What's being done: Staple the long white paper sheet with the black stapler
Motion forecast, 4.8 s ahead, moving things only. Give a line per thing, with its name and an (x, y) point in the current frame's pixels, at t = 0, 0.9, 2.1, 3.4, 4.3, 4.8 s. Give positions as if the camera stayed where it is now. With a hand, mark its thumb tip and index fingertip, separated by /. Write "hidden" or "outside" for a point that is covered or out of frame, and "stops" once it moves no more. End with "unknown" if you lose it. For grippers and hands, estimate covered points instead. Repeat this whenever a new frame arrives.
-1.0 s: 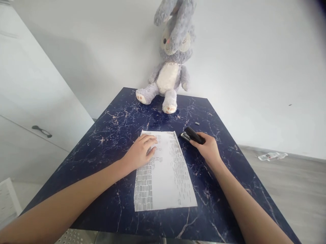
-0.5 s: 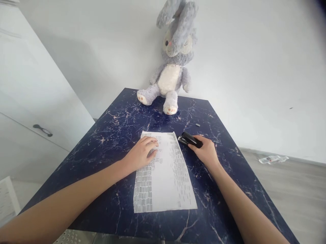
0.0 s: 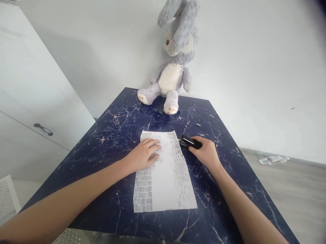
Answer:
black stapler: (191, 142) (191, 145) (192, 150) (186, 159) stops
left hand: (159, 156)/(162, 149) (157, 153)/(161, 147) (158, 154)/(163, 150) (161, 167)/(170, 157) (159, 174)/(172, 170) (159, 174)/(174, 167)
right hand: (192, 147)/(189, 140) (193, 149)/(188, 144) (197, 155)/(189, 150) (192, 163)/(183, 161) stops

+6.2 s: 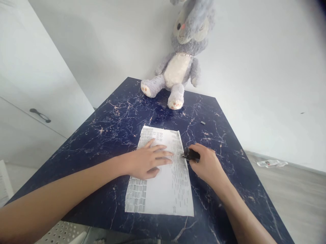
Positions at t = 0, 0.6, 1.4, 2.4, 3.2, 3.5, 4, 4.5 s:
black stapler: (192, 155) (191, 156) (190, 159) (189, 165) (190, 168) (188, 168) (188, 169) (182, 167)
long white paper sheet: (160, 168) (160, 166) (161, 160) (159, 150) stops
left hand: (159, 171)/(175, 164) (158, 169)/(171, 163) (161, 162)/(170, 157) (154, 168)/(174, 175) (156, 174)/(175, 177) (157, 176)/(178, 177) stops
right hand: (196, 159)/(190, 157) (196, 161)/(189, 159) (196, 164)/(188, 163) (193, 170)/(186, 170) (194, 174)/(184, 172) (193, 174)/(184, 173) (187, 173)/(183, 171) (183, 151)/(183, 161)

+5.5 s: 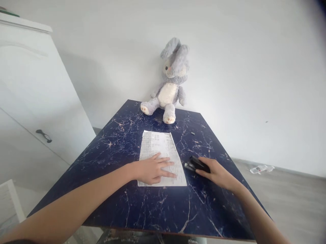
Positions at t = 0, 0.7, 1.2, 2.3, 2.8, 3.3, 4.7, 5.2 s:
black stapler: (198, 165) (172, 141) (184, 143) (191, 155) stops
left hand: (161, 178)/(177, 176) (143, 135)/(146, 137) (149, 143)/(148, 136) (149, 142)/(150, 135) (148, 136)/(148, 130) (146, 135)/(146, 131) (147, 132)/(148, 131) (147, 132)/(149, 132)
right hand: (196, 166)/(197, 166) (171, 141)/(175, 142) (184, 145)/(187, 147) (198, 136)/(202, 144) (195, 138)/(194, 140) (193, 138)/(191, 133) (192, 137)/(189, 139) (192, 137)/(188, 139)

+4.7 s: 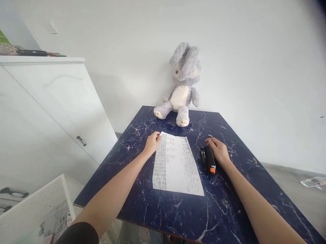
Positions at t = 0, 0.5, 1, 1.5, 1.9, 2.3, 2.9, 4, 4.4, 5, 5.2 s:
black stapler: (209, 160) (209, 160) (209, 160) (209, 160) (209, 160) (209, 160) (208, 161) (162, 133) (161, 132) (171, 139) (169, 140)
long white paper sheet: (176, 162) (175, 162) (175, 162) (176, 161) (176, 162) (175, 163) (175, 163) (176, 175) (198, 184) (206, 191) (196, 185)
left hand: (161, 136)/(162, 135) (161, 137)/(163, 136) (161, 137)/(162, 136) (161, 137)/(162, 138) (160, 135)/(162, 139) (165, 140)/(168, 138) (180, 159)/(182, 148) (164, 134)/(164, 131) (162, 133)/(163, 130) (169, 137)/(174, 138) (168, 136)/(175, 144)
right hand: (209, 140)/(205, 142) (209, 140)/(205, 143) (208, 141)/(205, 143) (208, 141)/(205, 144) (208, 141)/(205, 144) (208, 142)/(207, 148) (205, 143)/(205, 150) (172, 130)/(171, 132) (190, 167)/(189, 154) (195, 168)/(196, 156) (185, 155)/(187, 147)

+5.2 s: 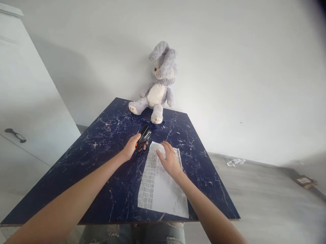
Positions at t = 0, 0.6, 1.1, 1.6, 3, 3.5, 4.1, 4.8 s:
black stapler: (144, 138) (175, 153) (169, 158) (167, 155) (151, 161) stops
long white paper sheet: (164, 178) (166, 180) (160, 179) (160, 179) (160, 179) (160, 179) (160, 179) (152, 177)
left hand: (143, 135)/(149, 142) (160, 161)/(164, 151) (153, 157)/(156, 151) (150, 151)/(152, 149) (144, 147)/(147, 145) (145, 147)/(147, 146) (142, 145)/(144, 146) (134, 140)/(135, 140)
right hand: (157, 152)/(159, 145) (174, 145)/(172, 148) (165, 153)/(165, 153) (166, 156)/(167, 158) (178, 136)/(175, 135) (178, 137)/(176, 136) (173, 145)/(173, 145) (160, 142)/(159, 147)

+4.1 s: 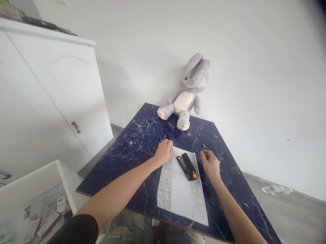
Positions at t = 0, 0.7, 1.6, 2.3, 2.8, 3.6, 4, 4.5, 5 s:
black stapler: (187, 167) (187, 167) (187, 167) (187, 167) (187, 167) (187, 167) (187, 167) (149, 145) (141, 138)
long white paper sheet: (181, 183) (175, 180) (174, 181) (174, 181) (174, 182) (174, 181) (173, 177) (145, 164) (141, 161)
left hand: (170, 147)/(172, 148) (162, 141)/(164, 141) (165, 145)/(166, 143) (164, 145)/(167, 143) (163, 146)/(167, 143) (163, 141)/(164, 141) (149, 133)/(150, 132) (134, 124)/(133, 124) (134, 124)/(133, 124)
right hand: (201, 152)/(200, 152) (189, 147)/(186, 152) (203, 149)/(199, 147) (200, 148)/(199, 147) (187, 150)/(188, 142) (181, 148)/(187, 141) (171, 145)/(179, 139) (150, 132)/(155, 127) (151, 133)/(145, 132)

